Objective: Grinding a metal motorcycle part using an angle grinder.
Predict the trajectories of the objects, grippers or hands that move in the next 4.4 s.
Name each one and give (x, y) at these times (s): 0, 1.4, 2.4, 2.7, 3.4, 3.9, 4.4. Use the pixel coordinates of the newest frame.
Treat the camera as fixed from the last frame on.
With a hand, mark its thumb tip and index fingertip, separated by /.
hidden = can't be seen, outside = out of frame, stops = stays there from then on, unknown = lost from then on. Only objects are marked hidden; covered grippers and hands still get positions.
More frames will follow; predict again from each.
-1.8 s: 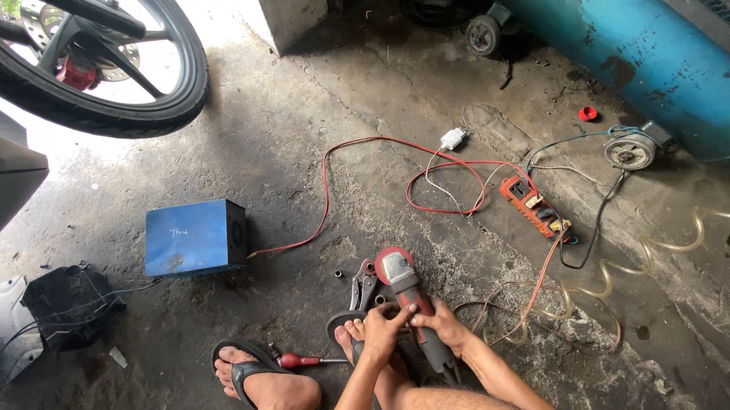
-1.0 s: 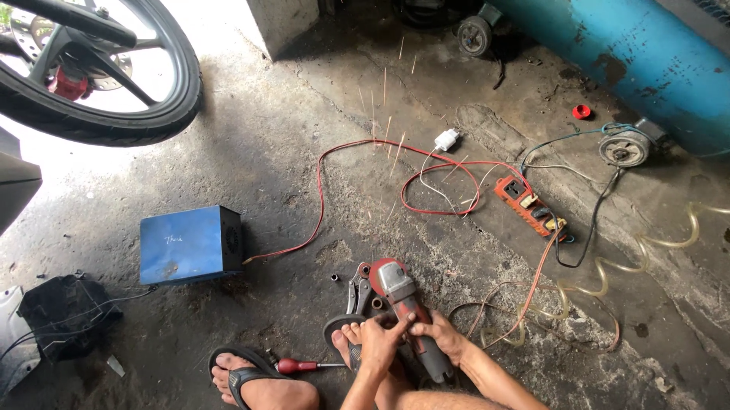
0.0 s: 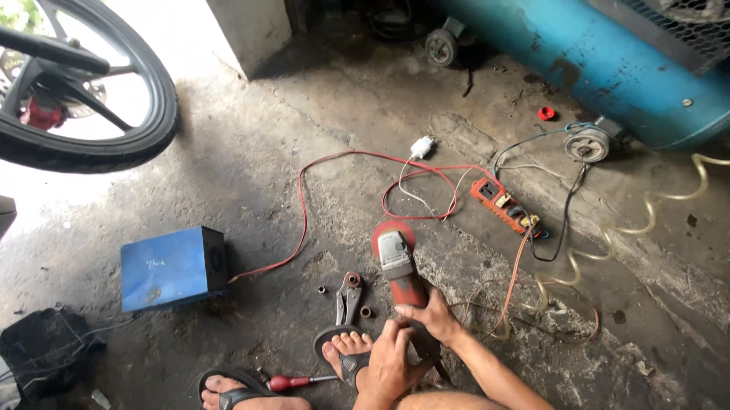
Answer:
red angle grinder: (407, 292) (420, 260) (427, 263) stops
small metal bushing: (366, 312) (366, 312) (367, 305) (353, 281) (352, 280) hidden hidden
left hand: (436, 362)/(414, 331) (361, 336)/(357, 332) (324, 337)/(322, 327) (324, 339)/(321, 327) (323, 340)/(321, 326) (319, 324)/(312, 309) (354, 319)/(352, 320)
right hand: (400, 311)/(400, 296) (421, 276)/(425, 240) (368, 323)/(360, 309) (357, 293)/(355, 282) (350, 289)/(354, 275) (340, 308)/(348, 304) (338, 296)/(333, 299)

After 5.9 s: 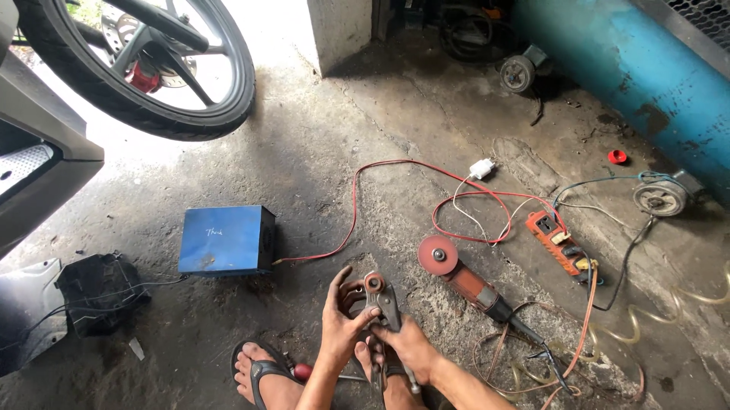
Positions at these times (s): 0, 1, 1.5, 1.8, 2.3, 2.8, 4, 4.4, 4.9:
red angle grinder: (470, 286) (470, 286) (470, 286) (470, 286) (470, 286) (464, 285) (453, 309) (443, 331) (438, 331)
locking pliers clamping a round metal part: (382, 306) (378, 299) (382, 291) (386, 293) (387, 307) stops
left hand: (379, 309)/(354, 269) (385, 305)/(368, 301) (399, 300)/(371, 293) (397, 307)/(373, 299) (388, 326)/(368, 296) (338, 301)/(334, 294) (458, 364)/(453, 344) (434, 330)/(433, 327) (430, 328)/(430, 327)
right hand: (372, 327)/(371, 329) (370, 320)/(364, 326) (380, 310)/(373, 309) (386, 344)/(383, 337) (449, 334)/(449, 324) (457, 299)/(474, 268) (445, 329)/(446, 320) (438, 351)/(436, 343) (435, 348)/(431, 339)

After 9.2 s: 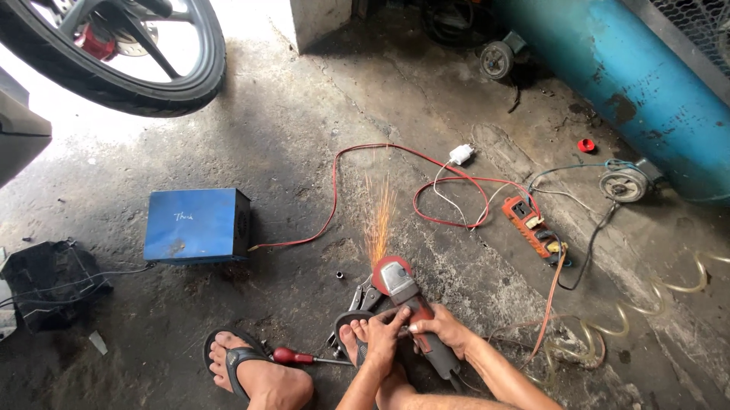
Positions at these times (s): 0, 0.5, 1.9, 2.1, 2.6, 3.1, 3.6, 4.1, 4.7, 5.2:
left hand: (406, 311)/(407, 310) (407, 313)/(409, 313) (409, 313)/(409, 313) (407, 313)/(409, 313) (410, 316)/(410, 316) (408, 315)/(410, 316) (406, 315)/(409, 315) (410, 316)/(411, 316) stops
right hand: (414, 328)/(411, 321) (414, 330)/(412, 327) (416, 329)/(412, 326) (415, 329)/(412, 324) (417, 335)/(412, 327) (416, 332)/(412, 326) (416, 332)/(413, 325) (418, 334)/(414, 328) (425, 340)/(421, 334) (422, 336)/(413, 327)

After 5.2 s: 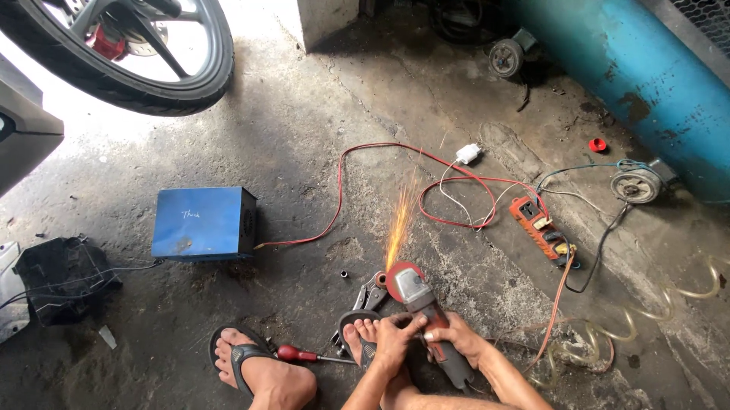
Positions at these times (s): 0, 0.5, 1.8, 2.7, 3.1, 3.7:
red angle grinder: (431, 318) (430, 316) (449, 288) (455, 291) stops
left hand: (421, 318)/(419, 316) (420, 317)/(419, 315) (460, 365)/(449, 346) (439, 344)/(436, 340) (431, 344)/(429, 340) (483, 347)/(483, 338)
right hand: (429, 335)/(420, 327) (427, 333)/(420, 326) (441, 301)/(437, 296) (445, 304)/(472, 281) (523, 249)/(541, 244) (584, 248)/(584, 239)

